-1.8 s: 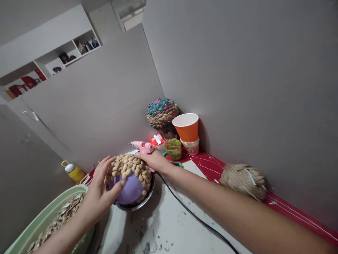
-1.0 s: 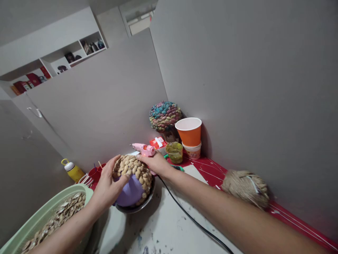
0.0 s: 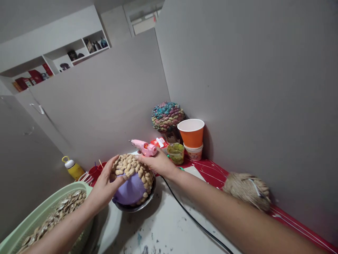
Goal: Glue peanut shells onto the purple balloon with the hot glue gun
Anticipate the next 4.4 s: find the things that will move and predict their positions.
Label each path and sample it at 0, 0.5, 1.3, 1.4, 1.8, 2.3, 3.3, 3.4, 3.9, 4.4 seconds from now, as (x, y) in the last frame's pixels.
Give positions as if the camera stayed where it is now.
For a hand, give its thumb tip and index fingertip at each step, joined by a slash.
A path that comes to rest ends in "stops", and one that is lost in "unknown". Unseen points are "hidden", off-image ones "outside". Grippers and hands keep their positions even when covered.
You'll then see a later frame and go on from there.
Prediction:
pink hot glue gun: (146, 148) (139, 155) (137, 158) (137, 159) (136, 159) (138, 156) (139, 156) (139, 156) (143, 150) (145, 150)
right hand: (135, 157)/(132, 146) (131, 168)/(130, 158) (132, 170)/(133, 165) (133, 170)/(133, 166) (132, 169)/(132, 165) (133, 168)/(130, 161) (134, 168)/(131, 161) (134, 168)/(131, 162) (135, 159)/(130, 150) (136, 159)/(132, 150)

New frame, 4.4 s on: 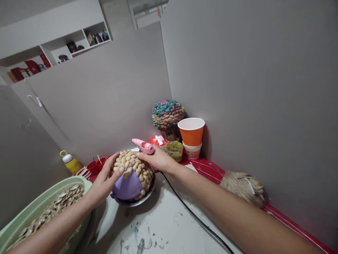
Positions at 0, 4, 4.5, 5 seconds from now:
pink hot glue gun: (145, 147) hidden (139, 178) (134, 172)
left hand: (122, 167)/(120, 154) (65, 202)/(68, 197) (68, 194)/(72, 190) (62, 206)/(67, 197)

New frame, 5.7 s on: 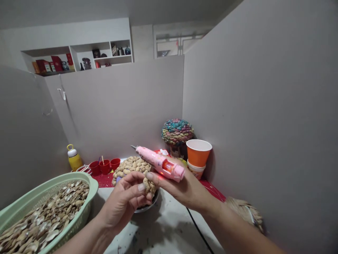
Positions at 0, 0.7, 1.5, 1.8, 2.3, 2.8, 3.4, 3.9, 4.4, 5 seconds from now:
pink hot glue gun: (161, 164) (150, 171) (205, 217) (200, 228) (204, 238) (205, 236) (211, 247) (205, 244) (204, 242) (201, 239)
peanut shell half: (148, 185) (158, 201) (168, 219) (169, 220) (163, 211) (164, 212) (159, 202) stops
left hand: (148, 187)/(146, 182) (149, 192)/(145, 187) (167, 218)/(166, 211) (168, 221)/(169, 211) (162, 211)/(162, 203) (162, 212)/(161, 206) (158, 202)/(156, 195) (159, 203)/(157, 195) stops
right hand: (146, 177)/(156, 177) (136, 183)/(138, 175) (187, 217)/(191, 226) (187, 234)/(190, 235) (191, 245)/(195, 239) (189, 240)/(197, 234) (192, 252)/(204, 245) (189, 248)/(200, 243) (187, 244)/(201, 242) (187, 239)/(201, 241)

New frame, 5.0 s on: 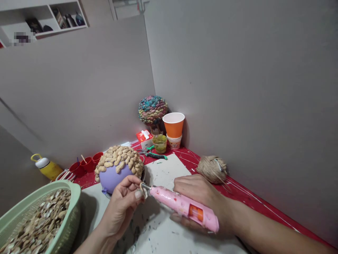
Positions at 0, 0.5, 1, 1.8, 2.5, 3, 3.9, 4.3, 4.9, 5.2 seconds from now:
peanut shell half: (144, 190) (143, 190) (141, 188) (140, 186) (138, 185) (137, 183) (137, 182) (138, 184) (143, 187) (143, 187)
left hand: (143, 192)/(140, 184) (141, 190)/(139, 182) (139, 191)/(136, 181) (138, 188)/(134, 178) (136, 187)/(133, 177) (134, 186)/(131, 178) (134, 185)/(130, 177) (135, 186)/(131, 178) (142, 190)/(136, 182) (142, 191)/(136, 182)

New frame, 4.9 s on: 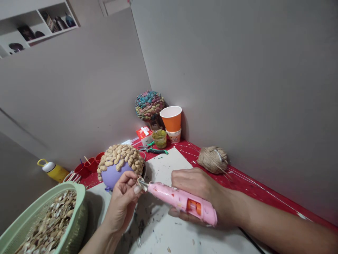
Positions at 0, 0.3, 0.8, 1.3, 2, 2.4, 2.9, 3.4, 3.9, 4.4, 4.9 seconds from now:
peanut shell half: (142, 183) (142, 183) (141, 183) (140, 183) (140, 182) (139, 181) (138, 179) (137, 178) stops
left hand: (141, 186)/(136, 179) (141, 187)/(136, 179) (140, 186)/(135, 179) (139, 184)/(134, 177) (138, 184)/(133, 177) (137, 183)/(132, 175) (136, 182)/(132, 176) (135, 181)/(131, 176) stops

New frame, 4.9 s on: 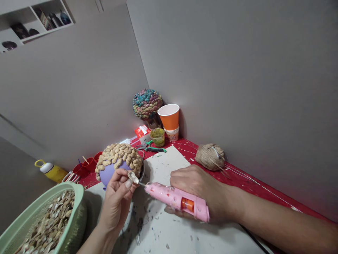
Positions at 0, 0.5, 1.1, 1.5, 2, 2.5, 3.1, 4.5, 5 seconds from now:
pink hot glue gun: (177, 200) (177, 201) (176, 200) (183, 173) (159, 104) (132, 132) (132, 135) stops
peanut shell half: (133, 177) (135, 178) (132, 177) (93, 194) (77, 182) (122, 171) (121, 163) (117, 164) (117, 165)
left hand: (131, 180)/(127, 174) (132, 180)/(128, 175) (130, 181)/(126, 176) (87, 197)/(83, 189) (74, 189)/(66, 187) (122, 181)/(123, 175) (123, 171)/(124, 167) (119, 175)/(122, 167) (119, 177)/(118, 173)
right hand: (165, 207)/(180, 200) (165, 210)/(180, 200) (174, 194)/(185, 200) (168, 175)/(179, 182) (141, 109)/(146, 119) (126, 133)/(127, 132) (126, 141)/(123, 139) (126, 143)/(127, 146) (126, 143)/(129, 147)

